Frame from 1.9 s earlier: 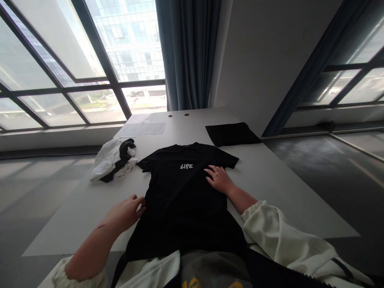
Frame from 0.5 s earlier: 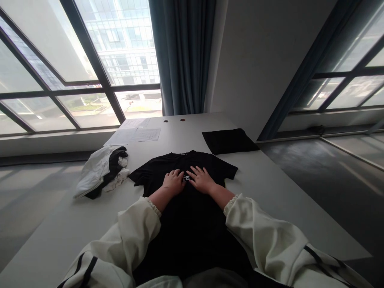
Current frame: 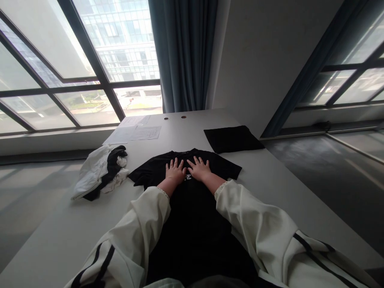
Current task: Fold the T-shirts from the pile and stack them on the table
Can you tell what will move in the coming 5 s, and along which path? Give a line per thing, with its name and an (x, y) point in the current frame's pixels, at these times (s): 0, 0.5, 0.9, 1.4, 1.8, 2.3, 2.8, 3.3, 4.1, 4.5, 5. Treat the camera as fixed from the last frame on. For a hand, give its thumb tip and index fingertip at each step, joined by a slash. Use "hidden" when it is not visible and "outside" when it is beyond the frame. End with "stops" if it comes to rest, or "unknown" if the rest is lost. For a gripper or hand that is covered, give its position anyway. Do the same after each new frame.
left hand: (186, 169)/(183, 161) (186, 162)/(186, 156) (185, 158)/(185, 153) (184, 157)/(182, 151) (177, 156)/(175, 151) (174, 155)/(173, 151) (171, 158)/(167, 152) (172, 158)/(168, 153) (142, 181)/(143, 172) (139, 179)/(135, 177) (138, 180)/(136, 182)
right hand: (187, 168)/(188, 160) (187, 163)/(188, 157) (187, 160)/(187, 157) (186, 159)/(187, 153) (190, 157)/(192, 151) (190, 157)/(193, 150) (193, 157)/(197, 150) (216, 164)/(219, 157) (224, 169)/(222, 165) (239, 180)/(235, 177) (243, 180)/(240, 179)

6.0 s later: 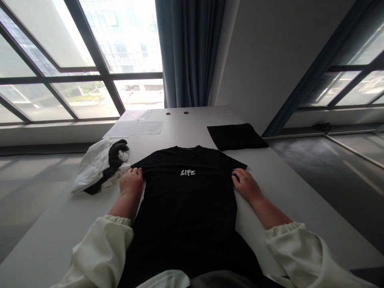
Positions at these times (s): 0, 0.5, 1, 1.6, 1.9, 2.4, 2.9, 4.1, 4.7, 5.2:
left hand: (141, 169)/(139, 172) (144, 166)/(140, 157) (156, 171)/(160, 160) (151, 178)/(154, 167) (150, 173)/(151, 171) (159, 182)/(159, 176) (149, 179)/(150, 177) (152, 181)/(155, 181) (151, 185)/(156, 180) (151, 204)/(152, 189)
right hand: (234, 176)/(231, 175) (233, 177)/(232, 176) (233, 176)/(229, 175) (230, 178)/(225, 177) (230, 179)/(225, 178) (230, 179)/(225, 178) (178, 171)/(172, 166) (170, 165)/(169, 165) (169, 163)/(169, 155) (173, 164)/(173, 156)

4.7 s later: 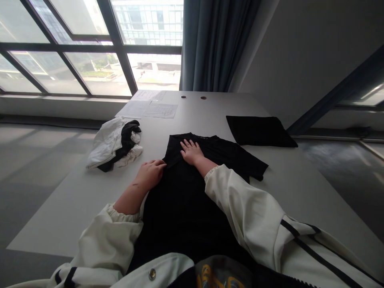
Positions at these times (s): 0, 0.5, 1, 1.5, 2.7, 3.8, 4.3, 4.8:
black T-shirt with white LIFE print: (192, 192) (193, 192) (198, 192) (200, 191) (193, 185) stops
left hand: (162, 171)/(167, 167) (160, 189)/(162, 175) (157, 170)/(158, 163) (183, 145)/(177, 138) (168, 139)/(162, 134) stops
right hand: (181, 151)/(181, 143) (185, 153)/(186, 144) (249, 175)/(253, 166) (249, 172)/(251, 165) (238, 154)/(233, 150) (205, 166)/(201, 154) (208, 158)/(206, 148) (210, 158)/(208, 150)

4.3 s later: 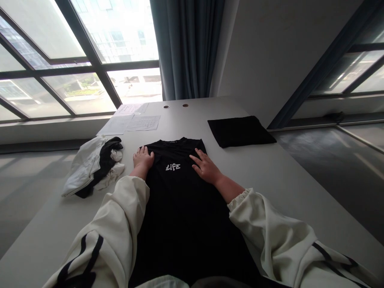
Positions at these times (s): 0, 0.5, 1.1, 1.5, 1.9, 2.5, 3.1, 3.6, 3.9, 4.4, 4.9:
black T-shirt with white LIFE print: (181, 195) (181, 196) (181, 196) (179, 197) (179, 198) (181, 195) (180, 191) (182, 184) (184, 183) (184, 180) (184, 178)
left hand: (152, 152)/(146, 147) (152, 152)/(146, 147) (151, 153)/(147, 147) (157, 168)/(154, 159) (159, 167)/(155, 158) (158, 159)/(155, 153) (147, 156)/(148, 154) (148, 148)/(150, 147) (162, 144)/(164, 142) (176, 140)/(173, 135) (176, 137)/(172, 132)
right hand: (192, 166)/(189, 156) (195, 166)/(193, 157) (191, 166)/(191, 155) (196, 166)/(195, 159) (197, 166)/(196, 156) (198, 155)/(198, 152) (206, 149)/(201, 147) (201, 143)/(201, 138) (194, 142)/(194, 137) (180, 141)/(183, 134) (179, 139)/(181, 133)

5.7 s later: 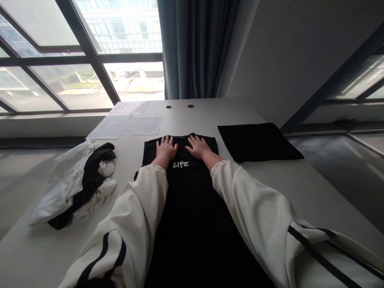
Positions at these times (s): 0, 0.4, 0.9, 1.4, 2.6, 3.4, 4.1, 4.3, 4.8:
black T-shirt with white LIFE print: (188, 193) (189, 194) (185, 200) (184, 209) (183, 215) (183, 222) (185, 222) (184, 236) (184, 217)
left hand: (177, 144)/(173, 137) (177, 148)/(176, 143) (153, 238)/(160, 215) (145, 286)/(159, 261) outside/(152, 282) outside outside outside (186, 277)/(190, 247)
right hand: (185, 147)/(188, 138) (194, 154)/(191, 145) (222, 236)/(211, 213) (237, 263)/(222, 240) outside outside unknown

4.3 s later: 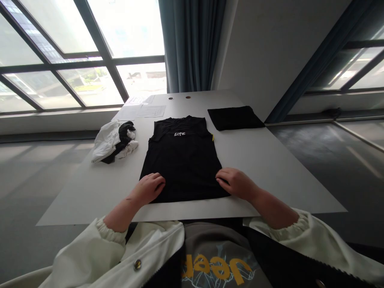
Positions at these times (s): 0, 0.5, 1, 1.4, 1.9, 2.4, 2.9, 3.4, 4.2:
left hand: (164, 184)/(165, 185) (183, 184)/(185, 172) (167, 185)/(168, 175) (139, 202)/(139, 195) (128, 197)/(129, 195) (130, 200)/(131, 197) (131, 200)/(132, 199) (128, 201)/(131, 199) (167, 177)/(167, 168)
right hand: (217, 180)/(214, 181) (202, 185)/(200, 171) (221, 176)/(220, 174) (221, 174)/(221, 177) (224, 177)/(224, 172) (223, 199)/(216, 194) (226, 197)/(222, 198) (234, 191)/(235, 193) (206, 164)/(205, 153)

